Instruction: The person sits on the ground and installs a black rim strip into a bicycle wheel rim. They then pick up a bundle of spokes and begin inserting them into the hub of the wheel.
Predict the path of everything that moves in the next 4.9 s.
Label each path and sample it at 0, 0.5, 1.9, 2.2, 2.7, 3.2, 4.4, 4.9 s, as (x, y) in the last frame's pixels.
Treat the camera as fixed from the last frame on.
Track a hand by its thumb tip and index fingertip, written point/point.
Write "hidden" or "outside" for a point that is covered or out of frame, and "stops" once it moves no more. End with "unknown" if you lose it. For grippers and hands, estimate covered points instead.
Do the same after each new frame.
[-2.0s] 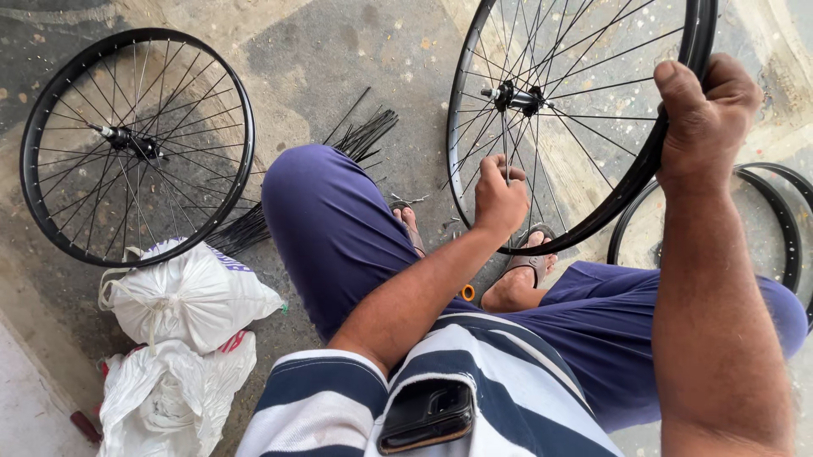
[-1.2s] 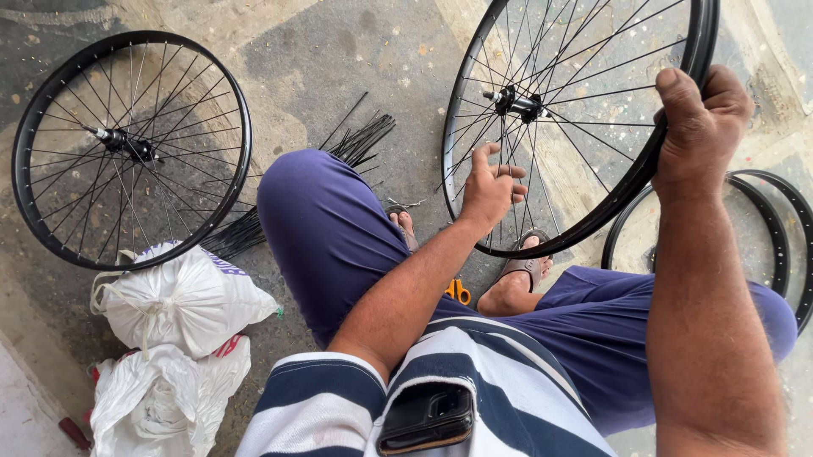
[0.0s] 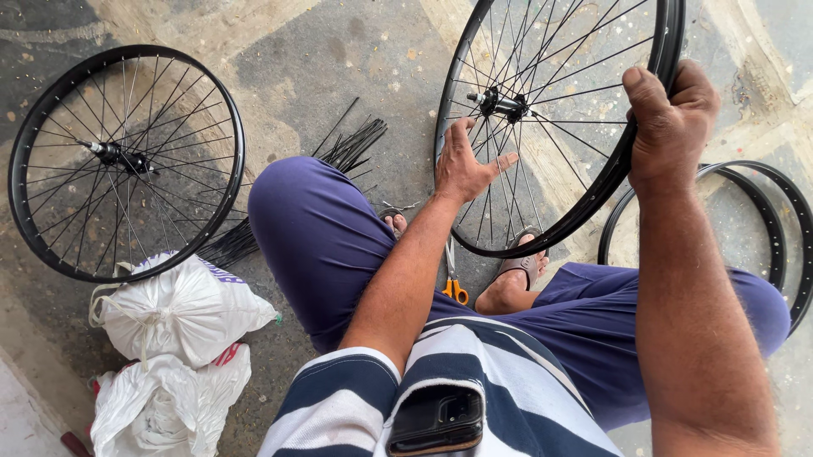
black spoked bicycle wheel: (521, 98) (522, 97) (516, 101) (520, 101) (530, 103) (528, 102) (527, 103) (525, 114)
left hand: (515, 158)/(471, 120) (507, 154)/(503, 148) (513, 171)/(480, 195) (530, 178)/(506, 158) (560, 177)/(555, 173) (561, 172)/(551, 170) (557, 171)/(549, 167) (569, 175)/(566, 183)
right hand: (633, 73)/(646, 95) (633, 67)/(645, 87) (623, 70)/(632, 91) (630, 60)/(634, 89) (595, 172)/(591, 157) (592, 230)/(592, 230) (574, 197)/(577, 192) (580, 200)/(599, 152)

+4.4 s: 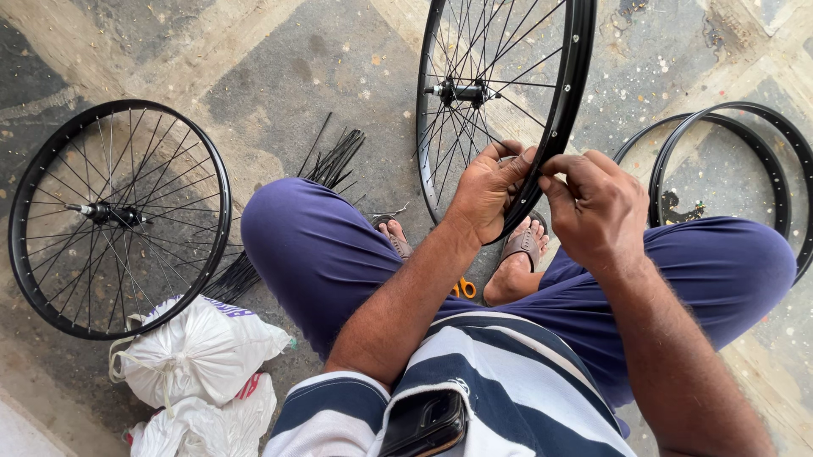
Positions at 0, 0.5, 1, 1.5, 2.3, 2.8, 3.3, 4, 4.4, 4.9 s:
black spoked bicycle wheel: (481, 88) (481, 100) (474, 105) (473, 106) (476, 106) (476, 106) (474, 104) (475, 86) (468, 83) (477, 85)
left hand: (524, 150)/(519, 147) (536, 153)/(537, 161) (540, 180)/(535, 159) (533, 166)/(542, 149) (527, 166)/(532, 142) (529, 166)/(539, 150) (527, 154)/(539, 138) (525, 157)/(531, 156) (525, 156)/(523, 146) (526, 156)/(524, 142)
right hand: (544, 175)/(546, 169) (549, 178)/(560, 125) (550, 186)/(554, 132) (545, 197)/(544, 131) (541, 193)/(542, 132) (542, 192)/(541, 130) (537, 185)/(538, 130) (573, 110)/(588, 89) (575, 208)/(572, 198) (572, 211)/(572, 207)

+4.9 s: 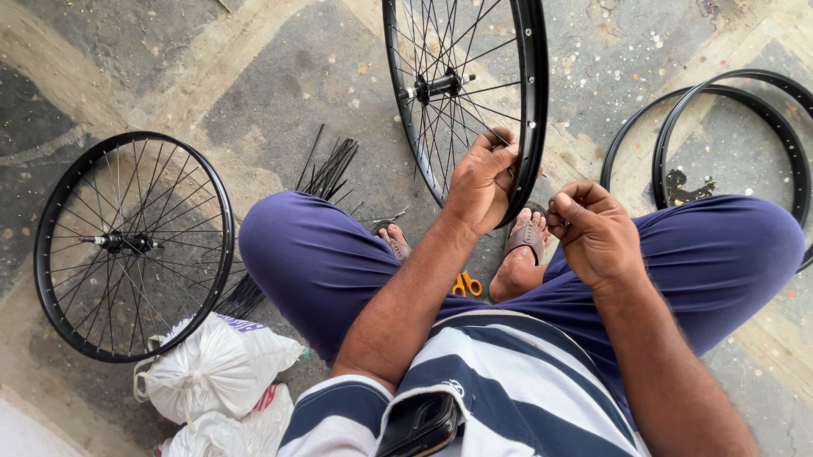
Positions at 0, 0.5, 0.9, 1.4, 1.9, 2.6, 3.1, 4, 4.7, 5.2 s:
black spoked bicycle wheel: (455, 81) (458, 82) (455, 83) (459, 81) (459, 82) (452, 79) (454, 83) (450, 86) (447, 85) (481, 141)
left hand: (511, 148)/(509, 133) (512, 149)/(512, 134) (512, 146)/(512, 133) (507, 148)/(509, 130) (511, 149)/(510, 126) (518, 143)/(512, 125) (508, 153)/(504, 128) (518, 166)/(521, 150) (530, 170)/(535, 159) (551, 194)/(564, 171)
right hand: (564, 198)/(565, 194) (539, 175)/(540, 163) (532, 168)/(534, 155) (527, 165)/(552, 148) (572, 69)/(576, 79) (536, 38)/(547, 68) (529, 41)/(544, 75) (524, 50)/(540, 70) (515, 65)/(537, 84) (571, 180)/(573, 170)

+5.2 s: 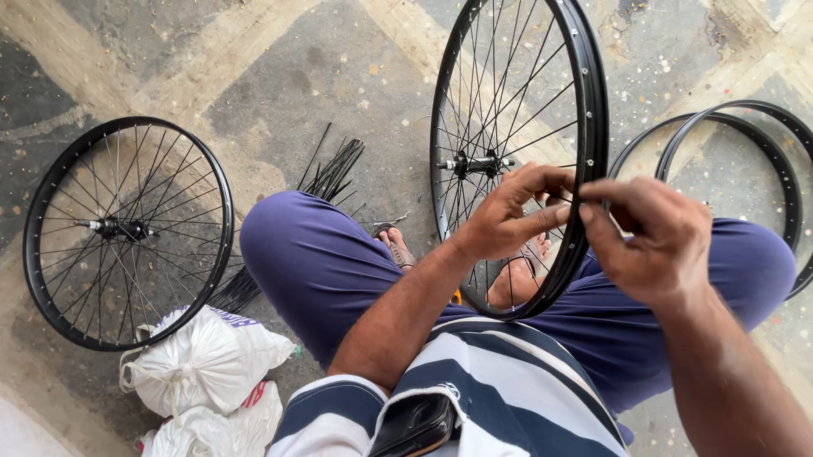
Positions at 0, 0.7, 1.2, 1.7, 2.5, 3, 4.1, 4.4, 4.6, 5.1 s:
left hand: (566, 212)/(578, 190) (573, 209)/(582, 204) (583, 205)/(583, 209) (581, 201)/(591, 191) (577, 188)/(577, 195) (470, 175)/(458, 165) (506, 177)/(489, 174) (545, 201)/(524, 190) (539, 198)/(520, 182) (565, 222)/(538, 198)
right hand: (587, 200)/(590, 190) (586, 219)/(596, 209) (577, 140)/(625, 105) (568, 119)/(606, 94) (561, 116)/(602, 88) (598, 87)/(629, 60) (558, 87)/(597, 61) (578, 77)/(609, 40) (583, 74)/(612, 44) (581, 80)/(614, 47)

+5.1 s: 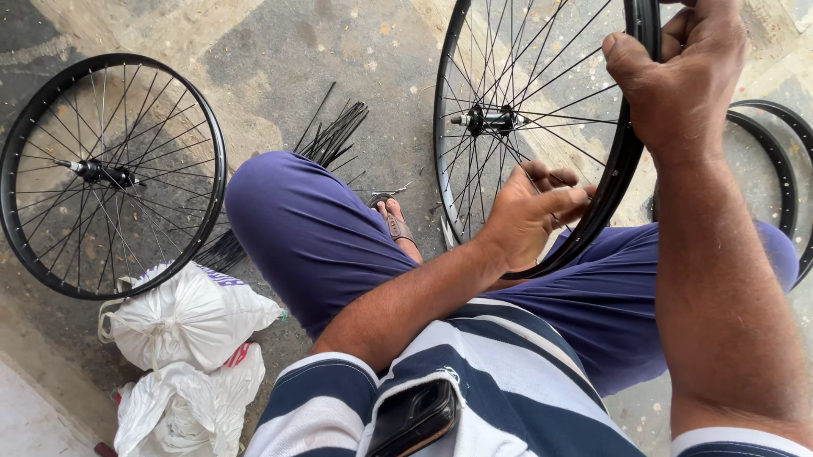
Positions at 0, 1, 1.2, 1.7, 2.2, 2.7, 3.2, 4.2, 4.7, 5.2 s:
black spoked bicycle wheel: (513, 112) (522, 107) (522, 106) (512, 108) (514, 109) (512, 108) (505, 114) (526, 103) (503, 99) (499, 101)
left hand: (575, 196)/(548, 170) (489, 226)/(494, 213) (484, 205)/(478, 196) (498, 123)/(492, 123) (518, 137)/(517, 126) (513, 136)/(504, 140) (497, 125)/(499, 145) (498, 178)/(486, 155) (520, 181)/(496, 205) (542, 170)/(494, 151)
right hand: (617, 42)/(659, 8) (653, 46)/(680, 9) (643, 41)/(676, 4) (620, 41)/(655, 3) (620, 45)/(654, 2) (621, 47)/(653, 5) (592, 46)/(633, 10) (624, 20)/outside (609, 23)/outside (607, 19)/outside

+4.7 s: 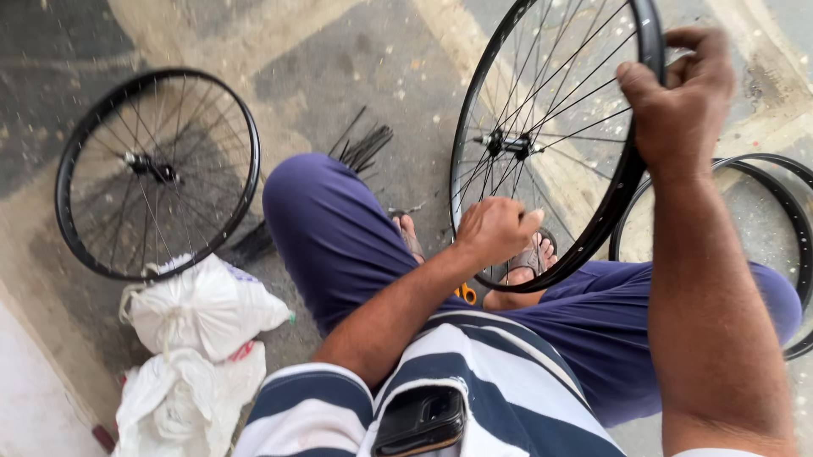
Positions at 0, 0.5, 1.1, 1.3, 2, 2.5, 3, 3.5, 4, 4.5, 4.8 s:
black spoked bicycle wheel: (528, 136) (524, 138) (543, 125) (543, 125) (553, 131) (552, 129) (548, 128) (531, 122) stops
left hand: (540, 212)/(515, 233) (561, 202)/(517, 184) (594, 179)/(589, 171) (598, 163)/(590, 160) (597, 173)/(590, 169) (596, 175)/(589, 169) (600, 176)/(596, 181) (592, 186)/(592, 166) (586, 184)/(592, 157) (587, 181)/(596, 157) (590, 177)/(606, 157)
right hand: (627, 76)/(661, 47) (625, 73)/(659, 51) (628, 206)/(628, 190) (636, 239)/(634, 232) (639, 233)/(639, 230) (622, 196)/(629, 185) (612, 188)/(634, 146) (606, 194)/(621, 148) (599, 211)/(612, 144) (599, 208)/(614, 144) (601, 203)/(619, 139)

